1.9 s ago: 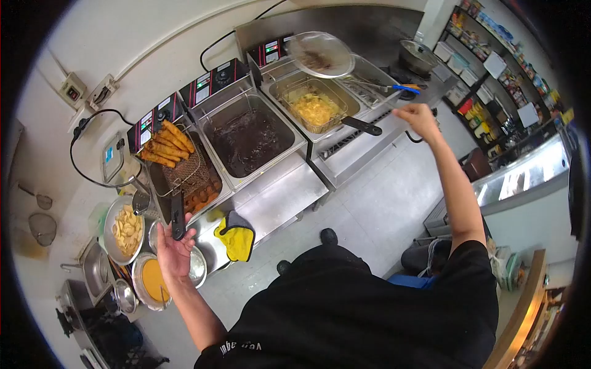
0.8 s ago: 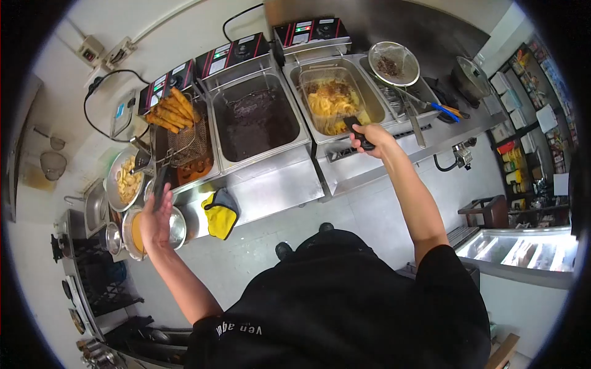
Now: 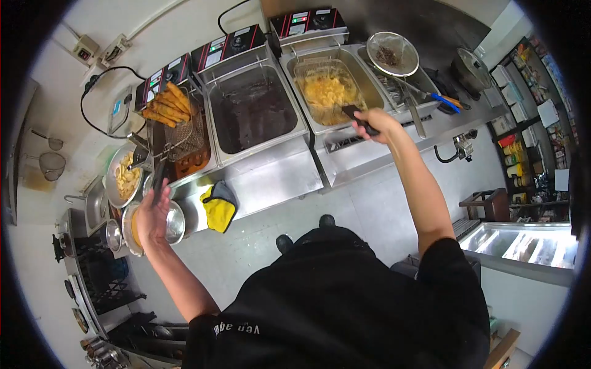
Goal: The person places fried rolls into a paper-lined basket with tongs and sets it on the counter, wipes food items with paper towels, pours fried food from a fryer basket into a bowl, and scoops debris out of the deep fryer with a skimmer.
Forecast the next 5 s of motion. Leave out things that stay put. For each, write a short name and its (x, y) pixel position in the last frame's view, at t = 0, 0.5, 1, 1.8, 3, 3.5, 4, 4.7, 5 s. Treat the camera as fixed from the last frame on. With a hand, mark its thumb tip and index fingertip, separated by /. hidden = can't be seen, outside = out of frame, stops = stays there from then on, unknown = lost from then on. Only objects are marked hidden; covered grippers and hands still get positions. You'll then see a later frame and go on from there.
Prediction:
fryer basket of pale fried pieces: (328, 90) (333, 93) (334, 91) (332, 98) (331, 76) (333, 78) (329, 81) stops
left hand: (151, 189)/(158, 182) (150, 193)/(156, 185) (151, 195)/(156, 186) (150, 193)/(156, 185) (148, 196)/(154, 189) (148, 200)/(153, 195) (156, 202)/(161, 197) (188, 262)/(187, 257) (222, 223)/(206, 220)
right hand: (356, 113)/(354, 119) (363, 145)/(362, 147) (363, 156)/(361, 153) (362, 121)/(362, 129) (373, 107)/(370, 113) (376, 61)/(373, 66) (354, 59)/(366, 58) (234, 37)/(234, 37) (229, 48)/(235, 37)

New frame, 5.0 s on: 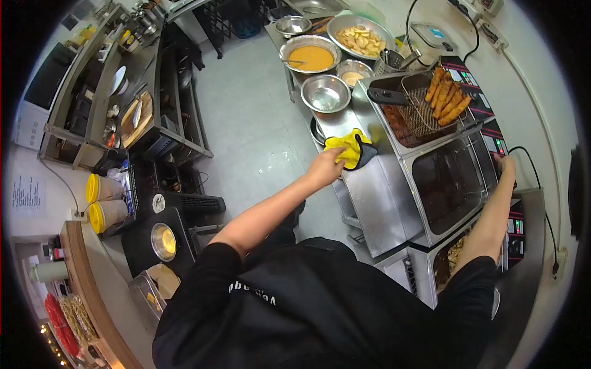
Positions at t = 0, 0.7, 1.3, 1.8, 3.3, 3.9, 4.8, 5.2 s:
paper-lined wire serving basket: (163, 280) (163, 280) (163, 280) (163, 280) (313, 159) (303, 73) (351, 162) (364, 174)
left hand: (344, 164)/(346, 145) (364, 157)/(369, 142) (295, 270)/(316, 279) (213, 312)/(224, 317) (289, 124)/(298, 130) (278, 50)/(284, 55) (340, 133)/(343, 135) (358, 152)/(355, 153)
right hand: (496, 156)/(505, 161) (403, 56)/(411, 53) (305, 236)/(322, 244) (152, 268)/(152, 261) (421, 203)/(443, 210) (404, 61)/(408, 57) (539, 263)/(536, 268) (447, 341)/(449, 340)

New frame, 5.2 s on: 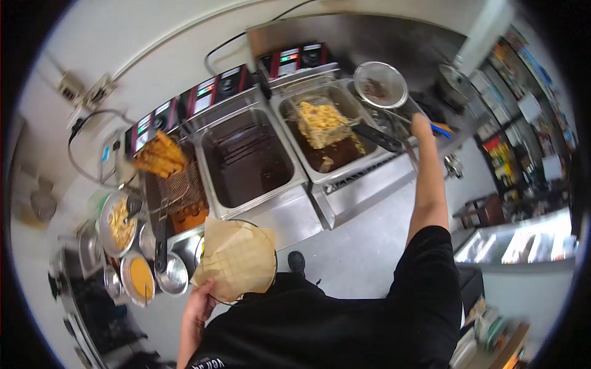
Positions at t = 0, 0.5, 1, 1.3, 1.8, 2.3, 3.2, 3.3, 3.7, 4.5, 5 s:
paper-lined wire serving basket: (235, 260) (235, 259) (194, 246) (122, 251) (127, 247) (128, 241) (125, 243) (125, 243) (128, 243) (134, 246) (128, 240)
metal tongs: (409, 152) (413, 111) (388, 43) (180, 154) (156, 167) (160, 165) (161, 221) (154, 226) (153, 240) (158, 163) (133, 204)
fried roll: (171, 148) (171, 148) (171, 148) (171, 148) (171, 149) (168, 142) (154, 203) (149, 211) (148, 229) (164, 228) (162, 219)
fried roll: (164, 152) (164, 152) (164, 152) (164, 152) (164, 152) (164, 152) (164, 152) (164, 152) (164, 152) (167, 151) (142, 194)
left hand: (212, 279)/(216, 274) (207, 283)/(212, 276) (153, 288)/(162, 271) (105, 286)/(112, 273) (117, 268)/(124, 260) (119, 261)/(128, 253) (120, 263)/(128, 254) (120, 263)/(128, 253) (119, 264)/(129, 254) (121, 267)/(132, 259) (122, 260)/(129, 251)
right hand: (414, 123)/(413, 121) (417, 120)/(419, 116) (430, 65)/(436, 64) (206, 155)/(212, 139) (170, 169)/(177, 158) (183, 182)/(190, 171) (176, 248)/(181, 237) (169, 250)/(174, 240) (158, 257)/(168, 256) (173, 167)/(176, 154) (141, 211)/(151, 199)

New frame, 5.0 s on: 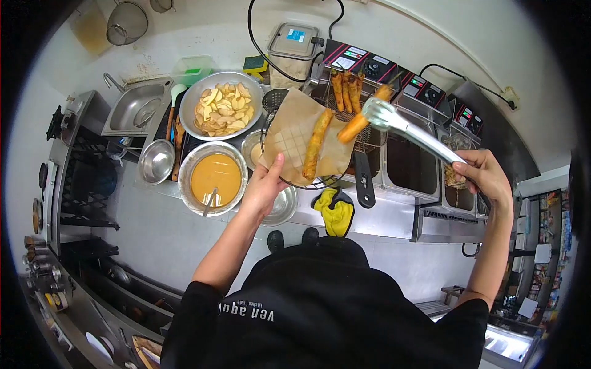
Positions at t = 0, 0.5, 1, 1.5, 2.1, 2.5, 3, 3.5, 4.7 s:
paper-lined wire serving basket: (306, 140) (308, 145) (307, 149) (303, 154) (308, 149) (308, 147) (311, 149) (304, 150) (299, 146)
metal tongs: (417, 137) (393, 112) (358, 137) (399, 108) (373, 107) (397, 113) (357, 132) (381, 106) (413, 111)
fried roll: (316, 143) (312, 159) (317, 161) (315, 154) (320, 150) (320, 149) (320, 155) (316, 153) (311, 146)
fried roll: (363, 116) (338, 110) (306, 153) (298, 154) (303, 149) (303, 147) (307, 153) (302, 153) (296, 147)
fried roll: (355, 94) (355, 94) (355, 94) (355, 94) (358, 99) (362, 96) (300, 139) (290, 144) (285, 139)
left hand: (280, 155)/(282, 149) (281, 159)/(285, 152) (281, 162)/(283, 157) (272, 165)/(277, 159) (280, 162)/(285, 156) (281, 160)/(284, 158) (284, 157)/(289, 153) (274, 165)/(280, 159) (271, 158)/(275, 150)
right hand: (455, 163)/(451, 157) (438, 140)/(436, 134) (407, 139)/(411, 143) (419, 124)/(425, 113) (393, 131)/(400, 128) (419, 138)/(422, 129) (401, 157)/(398, 150) (421, 123)/(422, 122) (449, 146)/(450, 138)

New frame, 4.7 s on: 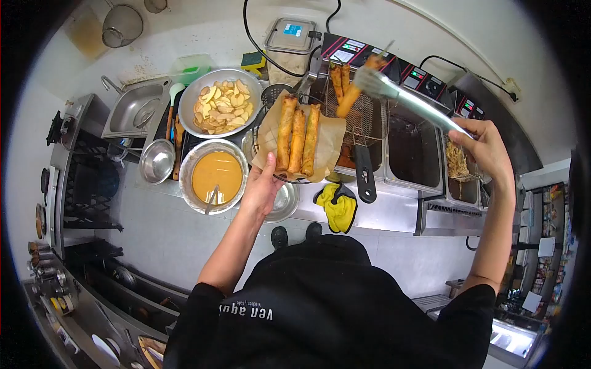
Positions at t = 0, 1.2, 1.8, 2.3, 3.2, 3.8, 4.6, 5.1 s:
paper-lined wire serving basket: (298, 140) (293, 146) (296, 143) (301, 139) (293, 144) (286, 142) (296, 141) (294, 145)
metal tongs: (413, 101) (382, 90) (378, 86) (353, 101) (385, 82) (393, 83) (365, 123) (405, 78)
fried roll: (310, 140) (303, 146) (308, 144) (313, 143) (306, 146) (297, 143) (304, 154) (309, 148)
fried roll: (296, 142) (290, 148) (294, 146) (300, 144) (292, 149) (284, 146) (294, 146) (290, 148)
fried roll: (357, 89) (317, 142) (321, 139) (326, 138) (319, 142) (312, 137) (323, 152) (322, 143)
fried roll: (346, 78) (346, 78) (345, 83) (284, 118) (268, 135) (258, 134) (270, 131) (267, 131)
fried roll: (336, 83) (336, 83) (336, 83) (336, 83) (336, 83) (352, 74) (307, 146) (303, 140)
left hand: (270, 153)/(274, 146) (261, 161)/(268, 153) (265, 158)/(271, 150) (271, 154)/(276, 149) (262, 162)/(270, 154) (253, 159)/(264, 152) (263, 156)/(271, 149) (258, 158)/(272, 152)
right hand: (451, 137)/(452, 129) (404, 103)/(408, 94) (402, 102)/(404, 94) (409, 121)/(405, 116) (423, 96)/(429, 88) (423, 103)/(425, 94) (419, 127)/(420, 126) (460, 97)/(463, 103)

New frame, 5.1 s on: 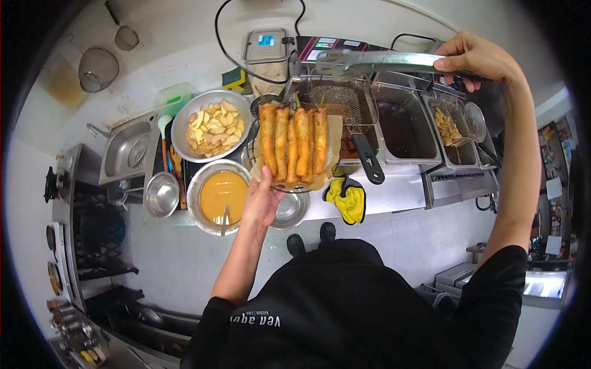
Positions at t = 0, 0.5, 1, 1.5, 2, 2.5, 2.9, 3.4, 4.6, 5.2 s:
paper-lined wire serving basket: (295, 148) (349, 142) (482, 265) outside outside outside outside (488, 360) outside outside
fried roll: (292, 151) (345, 144) (486, 262) outside outside outside outside (488, 358) outside outside
fried roll: (281, 144) (331, 133) (488, 257) outside outside outside outside (493, 356) outside outside
fried roll: (319, 141) (374, 144) (480, 275) outside outside outside outside outside outside outside
fried roll: (268, 139) (293, 118) (489, 243) outside outside outside outside (497, 352) (502, 368) outside
fried roll: (302, 142) (332, 133) (486, 271) outside outside outside outside (486, 363) outside outside
left hand: (264, 167)/(275, 159) (303, 161)/(317, 151) (480, 263)/(476, 255) outside outside outside (456, 367)/(446, 367) (499, 346)/(489, 351) (506, 363)/(498, 366) outside
right hand: (437, 66)/(441, 71) (376, 106)/(382, 93) (447, 296)/(448, 292) outside outside outside outside outside outside outside

